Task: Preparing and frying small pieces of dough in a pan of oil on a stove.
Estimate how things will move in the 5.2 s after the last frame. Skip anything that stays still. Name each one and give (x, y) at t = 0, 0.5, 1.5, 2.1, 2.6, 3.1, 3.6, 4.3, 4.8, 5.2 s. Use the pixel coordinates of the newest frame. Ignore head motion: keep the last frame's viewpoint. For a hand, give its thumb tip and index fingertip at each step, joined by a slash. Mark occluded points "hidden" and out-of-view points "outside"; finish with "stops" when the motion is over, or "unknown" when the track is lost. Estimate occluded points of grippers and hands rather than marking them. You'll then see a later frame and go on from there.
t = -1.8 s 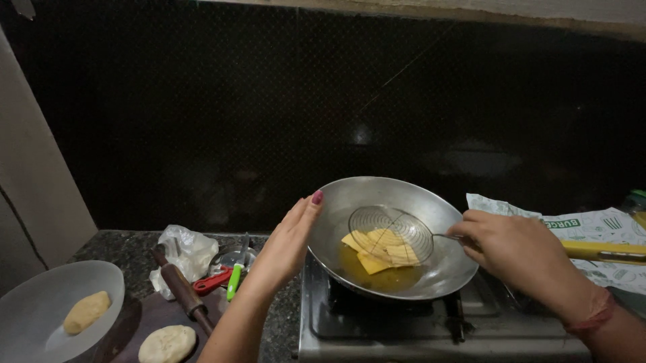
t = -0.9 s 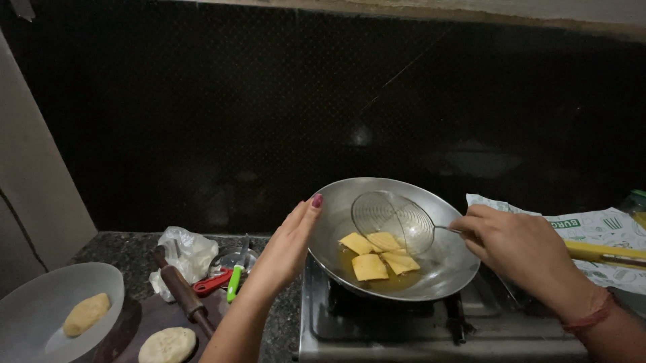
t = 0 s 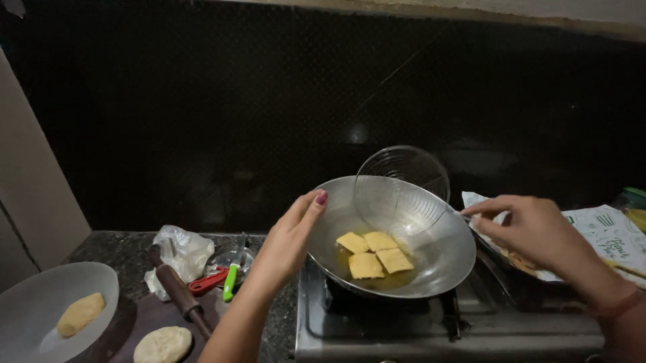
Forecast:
wire skimmer with yellow handle: (440, 204) (535, 204) (540, 248) stops
left hand: (321, 197)/(323, 195) (303, 189)/(297, 182) (309, 193)/(298, 185) (407, 280)/(405, 275) (413, 336)/(412, 333) (411, 337)/(412, 335) (413, 337)/(413, 335) (415, 337)/(414, 336) stops
right hand: (473, 223)/(471, 218) (561, 228)/(564, 230) (560, 271)/(561, 264) (435, 325)/(434, 318) outside outside outside outside outside/(391, 361) outside/(394, 361)

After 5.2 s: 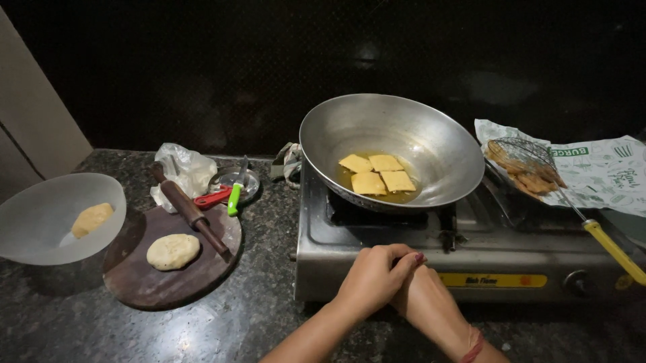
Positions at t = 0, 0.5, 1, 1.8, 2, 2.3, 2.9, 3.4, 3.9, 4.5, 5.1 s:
left hand: (419, 255)/(416, 258) (418, 255)/(417, 258) (419, 255)/(417, 260) (435, 260)/(429, 264) (474, 229)/(472, 229) (432, 133)/(425, 119) (433, 113)/(414, 88) (414, 125)/(414, 118) (412, 130)/(415, 124) (419, 132)/(415, 128) (420, 130)/(415, 131)
right hand: (389, 284)/(392, 280) (389, 285)/(395, 282) (391, 287)/(394, 283) (401, 290)/(397, 280) (419, 275)/(411, 257) (436, 165)/(440, 142) (419, 116)/(420, 91) (436, 122)/(415, 130) (439, 126)/(413, 133) (433, 134)/(412, 137) (429, 137)/(412, 140)

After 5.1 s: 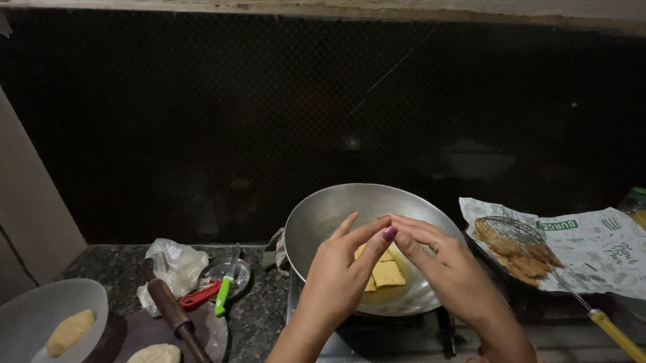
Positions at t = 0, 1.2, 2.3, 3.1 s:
right hand: (403, 231)/(390, 226) (392, 249)/(389, 224) (383, 248)/(386, 229) (383, 250)/(387, 228)

